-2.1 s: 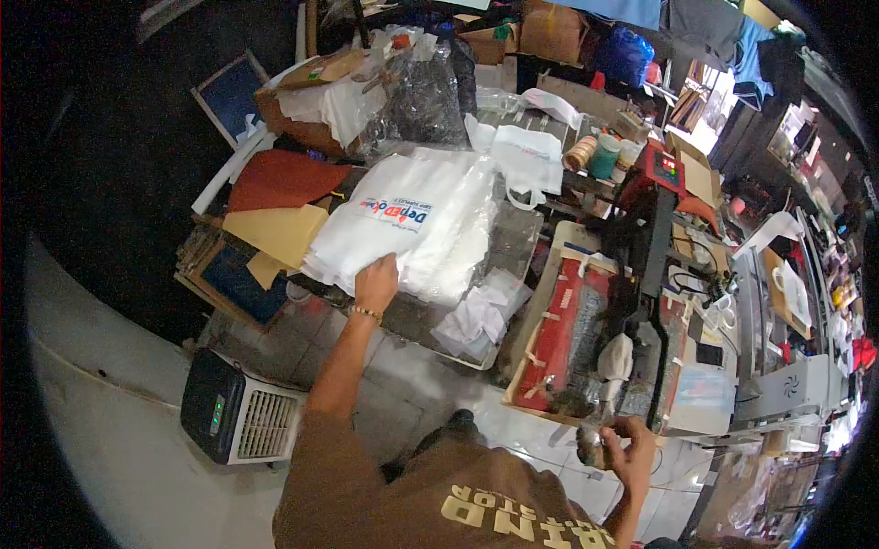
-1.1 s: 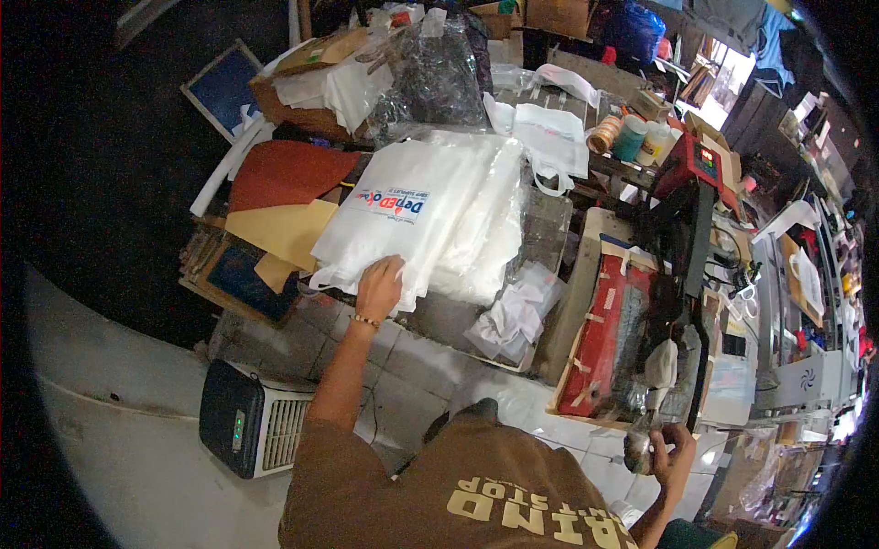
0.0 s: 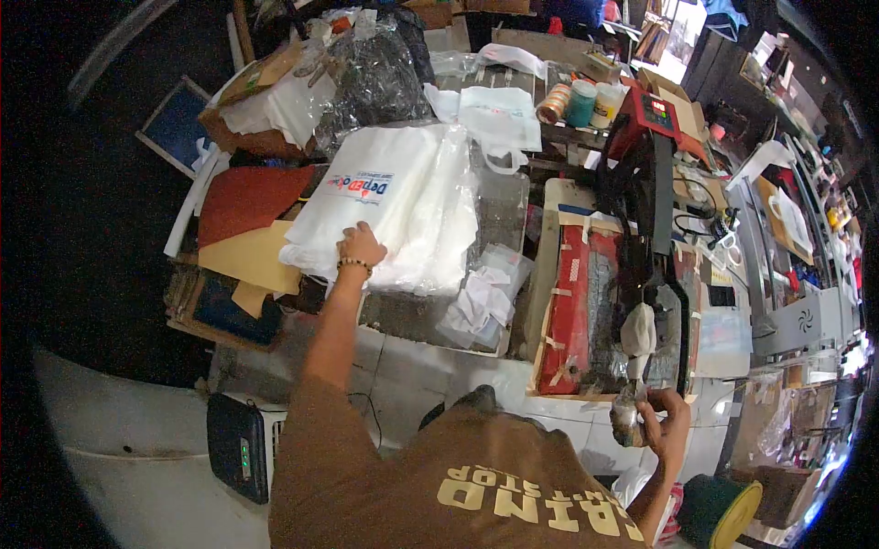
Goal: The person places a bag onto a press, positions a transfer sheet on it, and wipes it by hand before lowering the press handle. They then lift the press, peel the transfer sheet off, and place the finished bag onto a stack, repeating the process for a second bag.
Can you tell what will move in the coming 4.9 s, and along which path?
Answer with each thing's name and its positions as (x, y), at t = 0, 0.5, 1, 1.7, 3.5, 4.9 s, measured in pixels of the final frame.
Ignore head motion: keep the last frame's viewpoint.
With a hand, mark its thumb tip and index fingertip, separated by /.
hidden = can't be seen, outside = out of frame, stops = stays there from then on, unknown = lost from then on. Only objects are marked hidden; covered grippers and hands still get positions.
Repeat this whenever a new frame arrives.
white printed tote bag: (350, 199) (347, 194) (346, 192) (405, 176) stops
heat press upper platen with handle: (615, 313) (615, 313) (615, 313) (615, 313) hidden (674, 159)
crumpled white cloth: (481, 298) (481, 298) (481, 298) (481, 298) hidden (583, 363)
left hand: (381, 243)/(359, 222) (382, 239)/(356, 222) (363, 251)/(353, 222) (517, 223)/(493, 189) unknown
right hand: (641, 403)/(650, 398) (643, 402)/(652, 396) (646, 401)/(653, 397) (630, 419)/(641, 409) unknown

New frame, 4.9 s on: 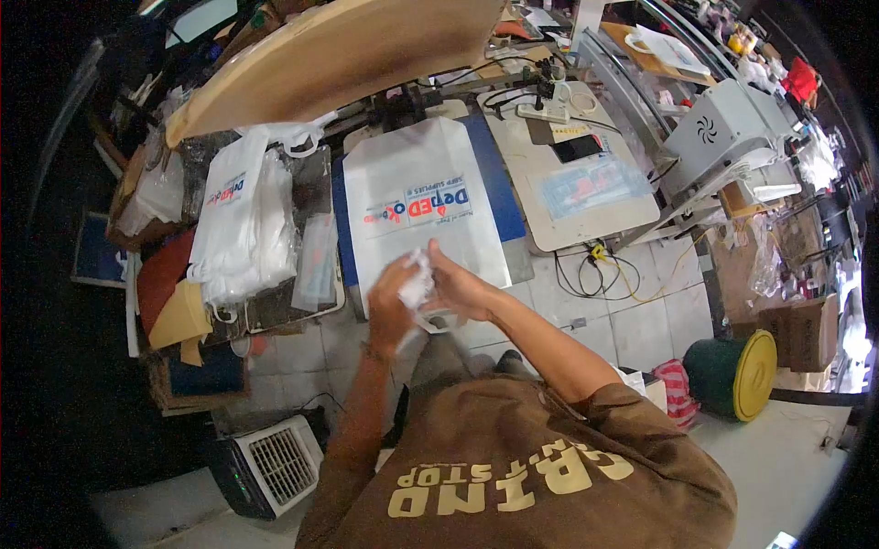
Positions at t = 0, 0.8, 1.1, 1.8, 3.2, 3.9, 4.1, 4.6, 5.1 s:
crumpled white cloth: (416, 281) (444, 228) (447, 239) (467, 216) (384, 221) (414, 243) (407, 212) (467, 237) (457, 219)
left hand: (412, 278)/(415, 260) (436, 214)/(448, 202) (444, 224)/(461, 214) (465, 192)/(477, 182) (390, 215)/(393, 203) (395, 220)/(402, 211) (404, 205)/(411, 193) (450, 221)/(460, 211) (454, 204)/(467, 193)
right hand: (427, 248)/(406, 265) (482, 229)/(488, 194) stops

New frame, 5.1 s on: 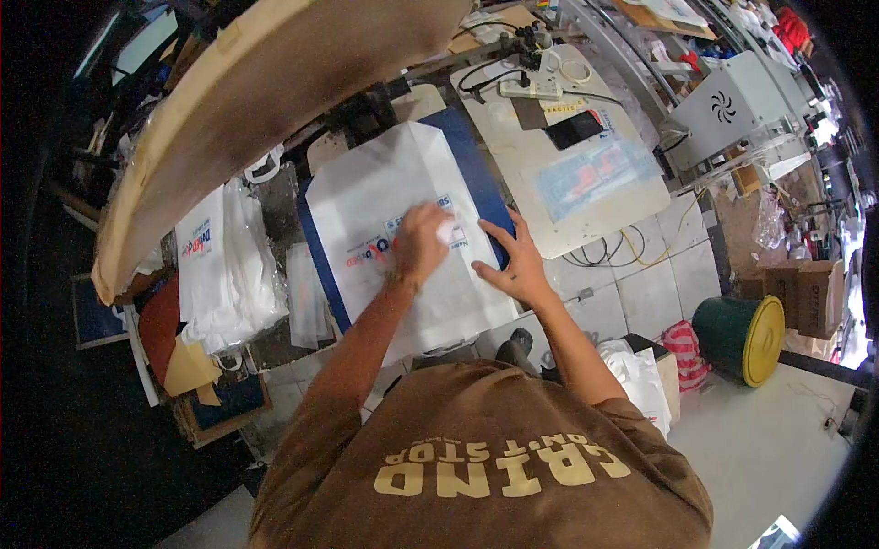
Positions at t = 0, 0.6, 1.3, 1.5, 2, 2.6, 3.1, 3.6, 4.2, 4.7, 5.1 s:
crumpled white cloth: (446, 231) (373, 239) (393, 236) (443, 207) (444, 256) (409, 200) (499, 266) (480, 257) stops
left hand: (441, 232)/(454, 219) (375, 243)/(376, 227) (396, 236)/(401, 228) (441, 213)/(451, 201) (430, 258)/(441, 244) (410, 205)/(408, 191) (433, 209)/(439, 190) (444, 195)/(449, 187) (440, 221)/(442, 217) (426, 250)/(428, 248) (407, 271)/(413, 267)
right hand: (477, 265)/(484, 220) (476, 264)/(476, 226) (478, 263)/(481, 224) (479, 264)/(481, 225) (478, 262)/(481, 222) (479, 260)/(488, 217) (511, 254)/(509, 251) (485, 247)/(480, 227) (486, 247)/(480, 228) stops

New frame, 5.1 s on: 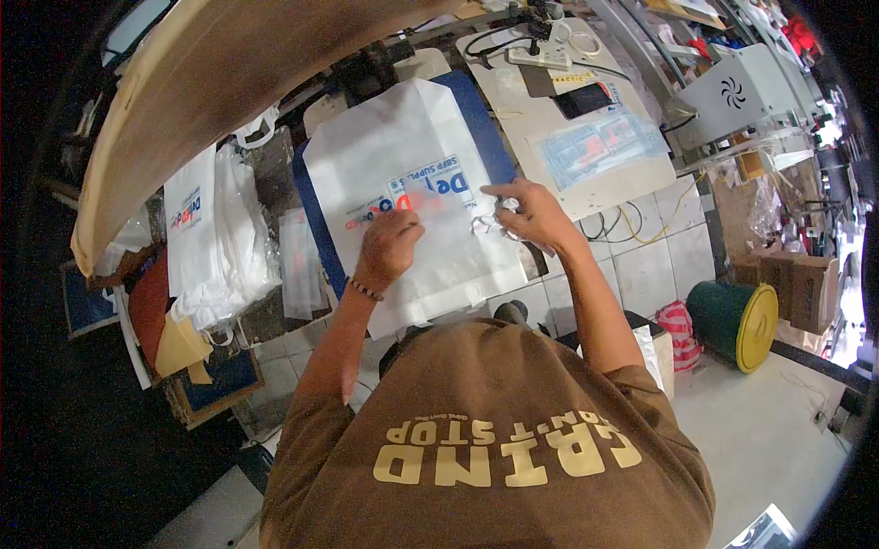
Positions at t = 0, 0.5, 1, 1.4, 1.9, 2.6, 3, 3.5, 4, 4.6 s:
white printed tote bag: (408, 206) (408, 206) (400, 205) (403, 206) (423, 227) (456, 306) (560, 335) (666, 419) (635, 398) (627, 393)
crumpled white cloth: (493, 218) (493, 218) (495, 240) (490, 248) (481, 244) (520, 312) (552, 324) (597, 446) (581, 411) hidden
clear transfer film: (401, 205) (389, 219) (389, 328) (334, 333) (339, 313) (366, 334) (589, 323) hidden hidden hidden
left hand: (412, 233)/(418, 230) (393, 265)/(393, 266) (365, 332)/(356, 328) (361, 396)/(351, 391) (441, 350)/(440, 351) (453, 370)/(423, 346) (586, 397)/(596, 350) (670, 430)/(673, 414) (628, 370)/(637, 352) (498, 333)/(479, 330)
right hand: (502, 213)/(488, 187) (501, 215)/(488, 190) (488, 235)/(516, 222) (486, 250)/(520, 231) (492, 248)/(497, 235) (528, 289)/(518, 291) (558, 308)/(546, 307) (622, 444)/(626, 436) (595, 413)/(591, 414) (579, 407)/(570, 404)

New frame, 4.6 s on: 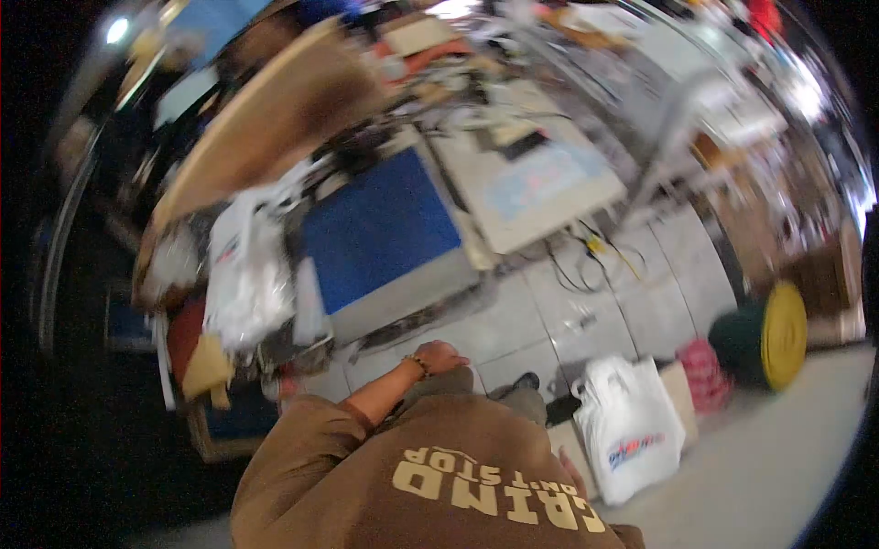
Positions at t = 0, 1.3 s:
left hand: (464, 356)/(451, 357) (250, 309)/(247, 307)
right hand: (573, 446)/(567, 445) (264, 286)/(272, 286)

